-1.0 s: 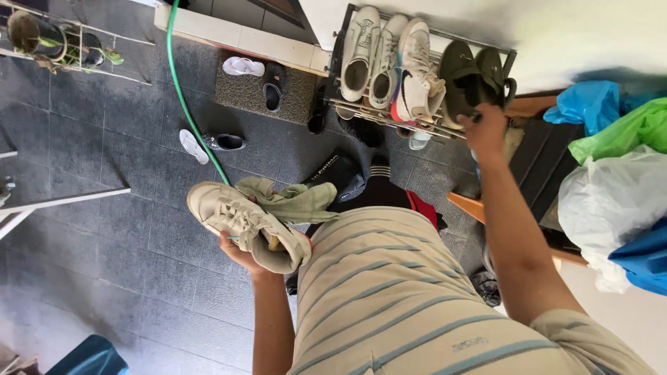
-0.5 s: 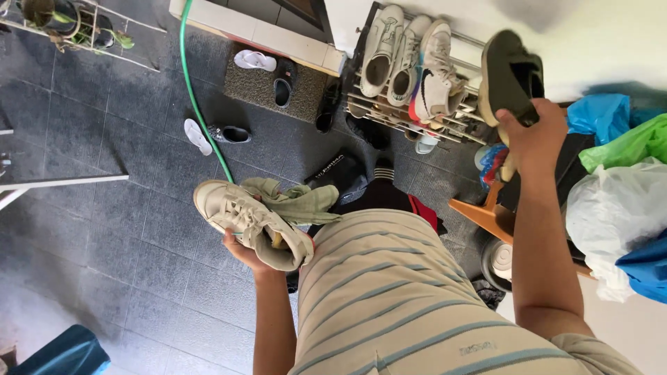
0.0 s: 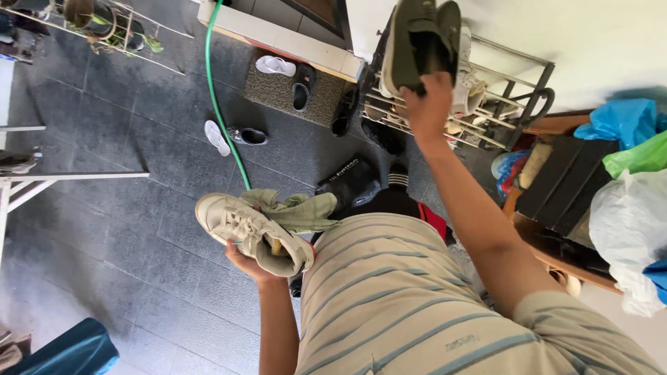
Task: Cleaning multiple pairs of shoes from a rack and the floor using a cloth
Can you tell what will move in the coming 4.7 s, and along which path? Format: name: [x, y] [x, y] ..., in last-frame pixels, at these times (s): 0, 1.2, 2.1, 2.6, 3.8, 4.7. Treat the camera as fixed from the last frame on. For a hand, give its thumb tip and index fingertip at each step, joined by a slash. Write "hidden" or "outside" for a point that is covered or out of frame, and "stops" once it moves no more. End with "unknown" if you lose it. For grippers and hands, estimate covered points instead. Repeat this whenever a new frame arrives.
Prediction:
white high-top sneaker: [252, 234] [240, 230] [256, 209] [261, 201] [341, 138] [457, 86]
pale green cloth: [295, 209] [283, 206] [301, 194] [309, 190] [349, 194] [432, 156]
pair of olive green loafers: [422, 44] [409, 48] stops
white high-top sneaker with red heel: [466, 83] [447, 65] [513, 89] stops
left hand: [227, 239]/[243, 225] [215, 233]/[232, 221] [234, 209]/[253, 183] [238, 201]/[258, 176] [316, 132]/[345, 128] [397, 82]/[403, 86]
right hand: [403, 93]/[420, 84] [438, 91]/[462, 75] [505, 126]/[512, 127] [486, 123]/[519, 116] [325, 229]/[328, 216] [433, 140]/[452, 137]

